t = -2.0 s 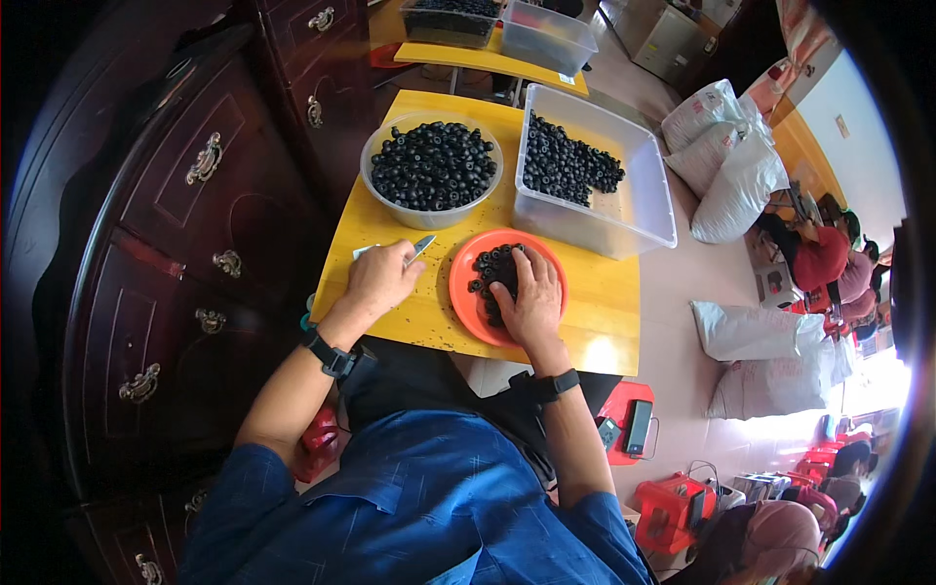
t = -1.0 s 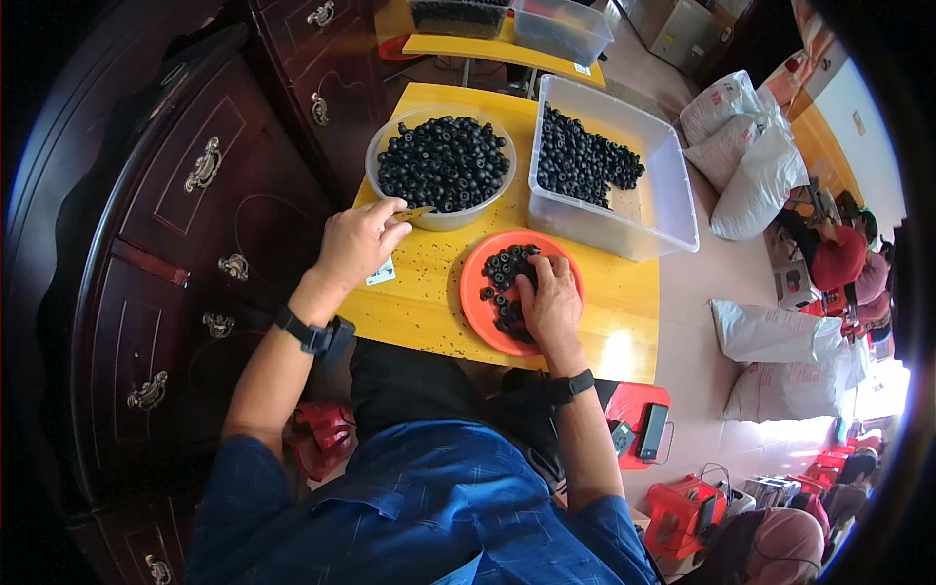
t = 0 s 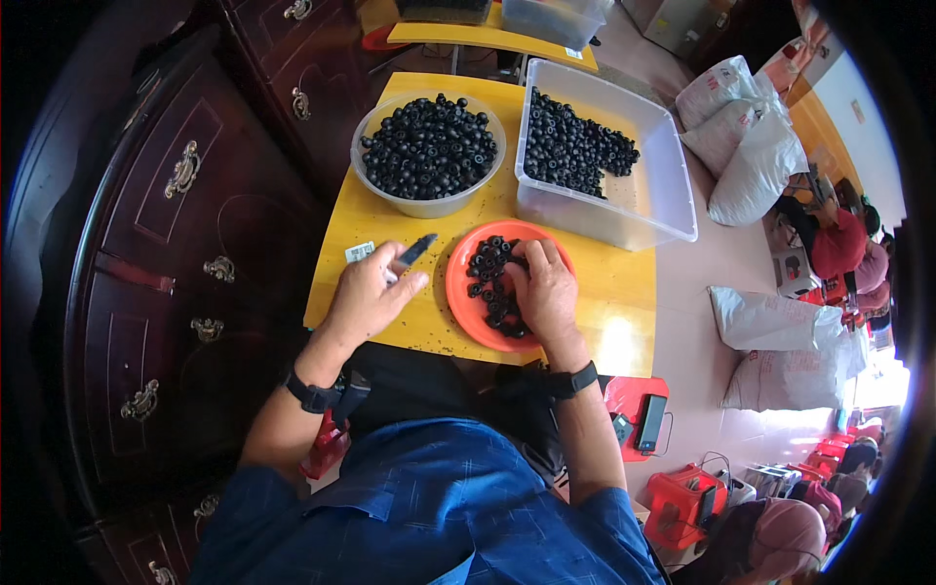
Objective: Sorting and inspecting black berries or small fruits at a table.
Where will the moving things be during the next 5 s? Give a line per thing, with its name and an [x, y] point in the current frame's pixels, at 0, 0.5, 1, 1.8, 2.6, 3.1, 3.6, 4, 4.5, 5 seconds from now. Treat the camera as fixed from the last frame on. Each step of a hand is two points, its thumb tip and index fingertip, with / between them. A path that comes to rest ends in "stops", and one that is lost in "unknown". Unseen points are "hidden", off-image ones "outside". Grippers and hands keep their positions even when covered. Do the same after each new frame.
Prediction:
small metal knife: [414, 252] [448, 282] [491, 288] [495, 305] [465, 326] [477, 294] [494, 308] stops
left hand: [423, 277]/[409, 259] [446, 303]/[440, 304] [491, 309]/[490, 280] [478, 303]/[491, 285] [494, 328]/[503, 304] [471, 307]/[466, 306] [507, 331]/[480, 314] [505, 334]/[474, 318] stops
right hand: [513, 266]/[520, 253] [576, 248]/[564, 249] [534, 275]/[513, 259] [521, 291]/[499, 284] [503, 314]/[490, 302] [521, 312]/[509, 299] [518, 314]/[506, 309] stops

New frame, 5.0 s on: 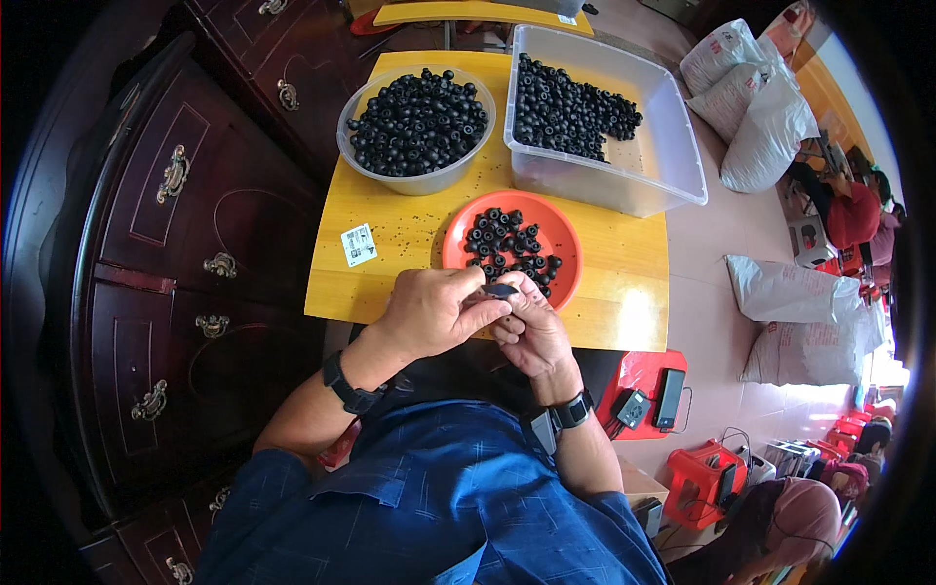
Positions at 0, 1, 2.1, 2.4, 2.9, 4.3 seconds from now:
small metal knife: [494, 290] [495, 285] [484, 270] [448, 222] [496, 284] [467, 299]
small round black piece: [499, 297] [498, 293] [498, 274] hidden hidden hidden
left hand: [504, 307]/[472, 297] [506, 306]/[470, 293] [498, 293]/[497, 291] [463, 241]/[451, 228] [496, 300]/[502, 269] [500, 298]/[509, 274]
right hand: [515, 287]/[504, 282] [513, 286]/[504, 285] [510, 286]/[508, 291] [518, 273]/[499, 274] [528, 264]/[491, 258] [517, 280]/[499, 281]

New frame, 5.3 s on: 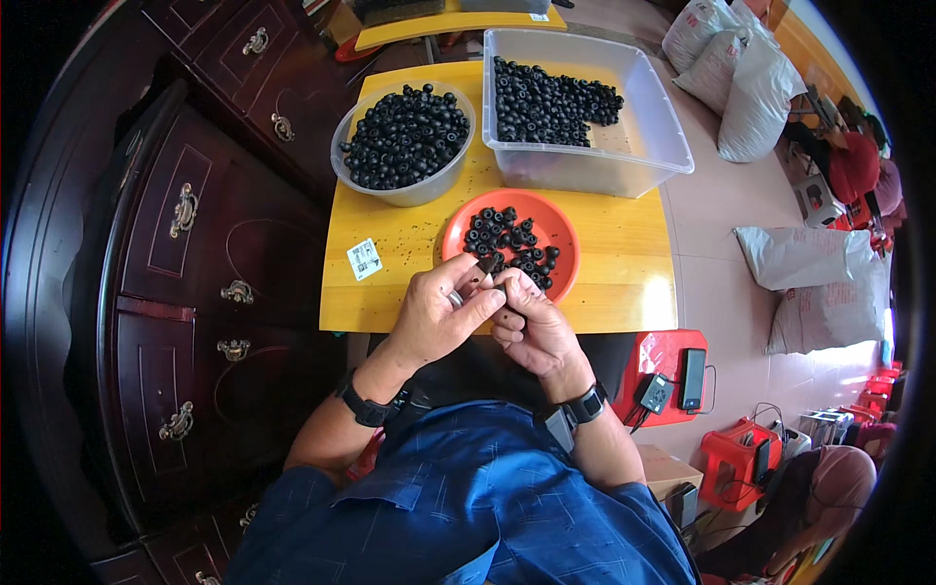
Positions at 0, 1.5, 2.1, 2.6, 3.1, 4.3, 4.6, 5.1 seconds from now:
small metal knife: [481, 269] [492, 277] [494, 286] [480, 260] [490, 273] [466, 274] [480, 264] [486, 272]
small round black piece: [497, 287] [496, 287] [498, 292] [491, 261] hidden hidden hidden hidden
small round black piece: hidden hidden hidden hidden [509, 294] [499, 279] stops
left hand: [497, 294]/[486, 290] [507, 296]/[482, 283] [505, 301]/[477, 296] [482, 270]/[477, 243] [489, 288]/[486, 256] [490, 274]/[499, 263] [490, 282]/[475, 271] [504, 293]/[475, 281]
right hand: [516, 279]/[507, 283] [512, 277]/[509, 283] [513, 276]/[512, 282] [515, 268]/[500, 274] [521, 262]/[488, 256] [514, 272]/[507, 275] [514, 270]/[502, 266] [511, 271]/[505, 275]

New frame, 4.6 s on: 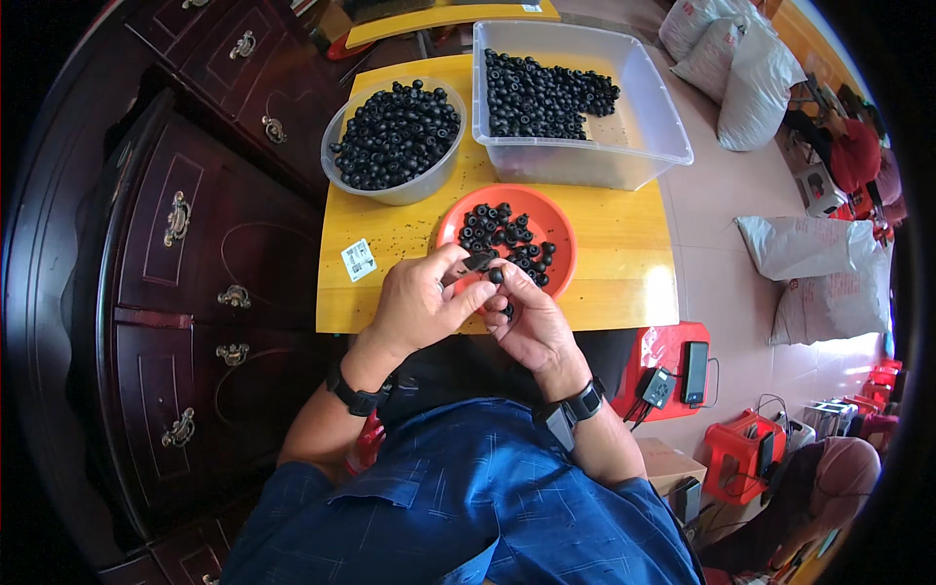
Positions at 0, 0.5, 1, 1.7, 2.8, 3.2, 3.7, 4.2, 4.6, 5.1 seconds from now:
small metal knife: [474, 263] [480, 271] [488, 280] [409, 190] [467, 288] [464, 291] [466, 290] [456, 265] [478, 284] [482, 286]
small round black piece: [507, 310] [507, 313] [509, 311] [497, 311] [488, 275] [487, 282] [493, 286] [495, 288] [488, 293] [488, 293]
left hand: [484, 281]/[469, 270] [499, 293]/[469, 280] [494, 293]/[469, 290] [423, 207]/[413, 189] [489, 286]/[495, 257] [492, 293]/[491, 270] [499, 303]/[494, 284] [481, 285]/[482, 281] [501, 312]/[469, 289] [498, 304]/[465, 291]
right hand: [509, 268]/[496, 264] [505, 269]/[499, 273] [507, 270]/[497, 272] [507, 265]/[487, 264] [499, 271]/[484, 263] [503, 274]/[490, 270] [509, 276]/[502, 277] [512, 275]/[501, 278] [508, 277]/[491, 279] [501, 277]/[492, 284]

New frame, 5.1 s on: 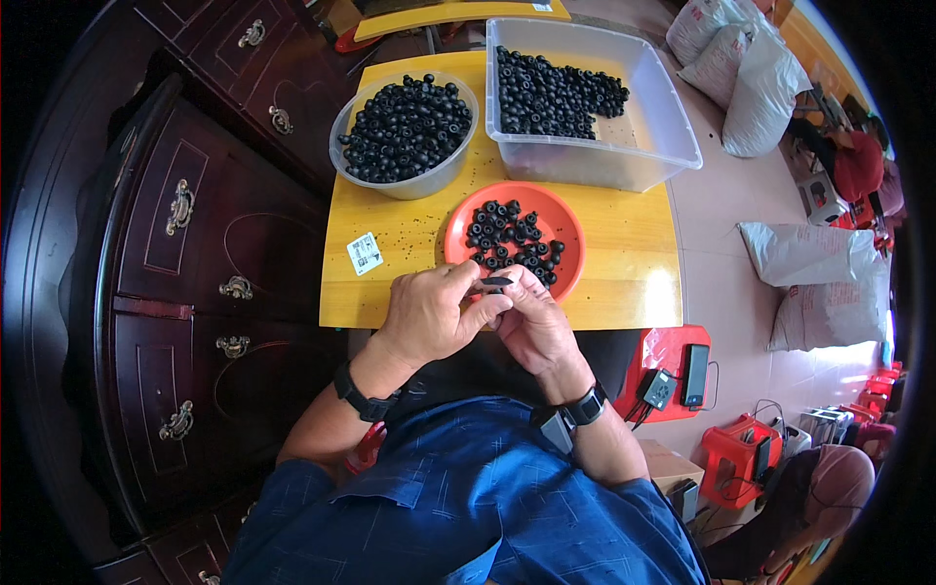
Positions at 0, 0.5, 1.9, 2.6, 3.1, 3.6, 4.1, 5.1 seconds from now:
small metal knife: [491, 282] [476, 276] [461, 250] [464, 253] [463, 254] [460, 256] [458, 251] [489, 270]
handful of round black pieces: hidden hidden hidden hidden [536, 235] [537, 251] [538, 265] [512, 284]
left hand: [508, 301]/[473, 287] [496, 299]/[480, 286] [467, 266]/[448, 242] [469, 268]/[454, 241] [467, 269]/[455, 242] [465, 272]/[451, 243] [463, 270]/[450, 243] [492, 290]/[489, 260]
right hand: [510, 274]/[501, 280] [522, 269]/[510, 274] [504, 281]/[514, 251] [506, 250]/[515, 240] [515, 224]/[524, 223] [528, 211]/[526, 218] [554, 231]/[528, 231] [517, 245]/[487, 235]

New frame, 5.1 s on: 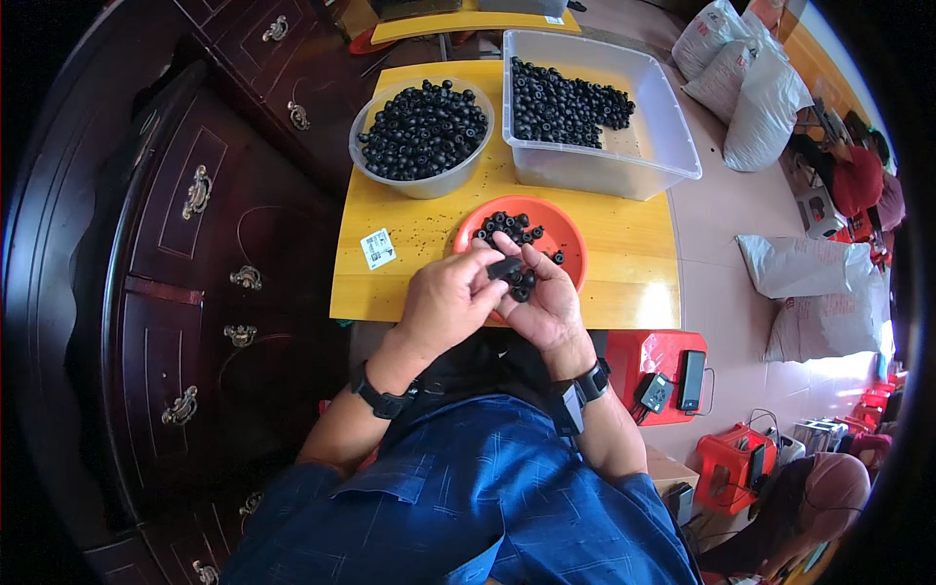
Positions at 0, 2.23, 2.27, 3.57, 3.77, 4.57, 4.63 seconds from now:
small metal knife: [500, 268] [459, 280] [457, 280] [497, 259] [499, 262] [498, 271] [498, 270]
left hand: [502, 287]/[500, 258] [494, 272]/[502, 245] [495, 273]/[502, 245] [511, 282]/[482, 269] [511, 285]/[481, 272] [510, 282]/[477, 280] [509, 282]/[477, 279]
right hand: [526, 245]/[499, 235] [516, 257]/[499, 263] [514, 257]/[497, 262] stops

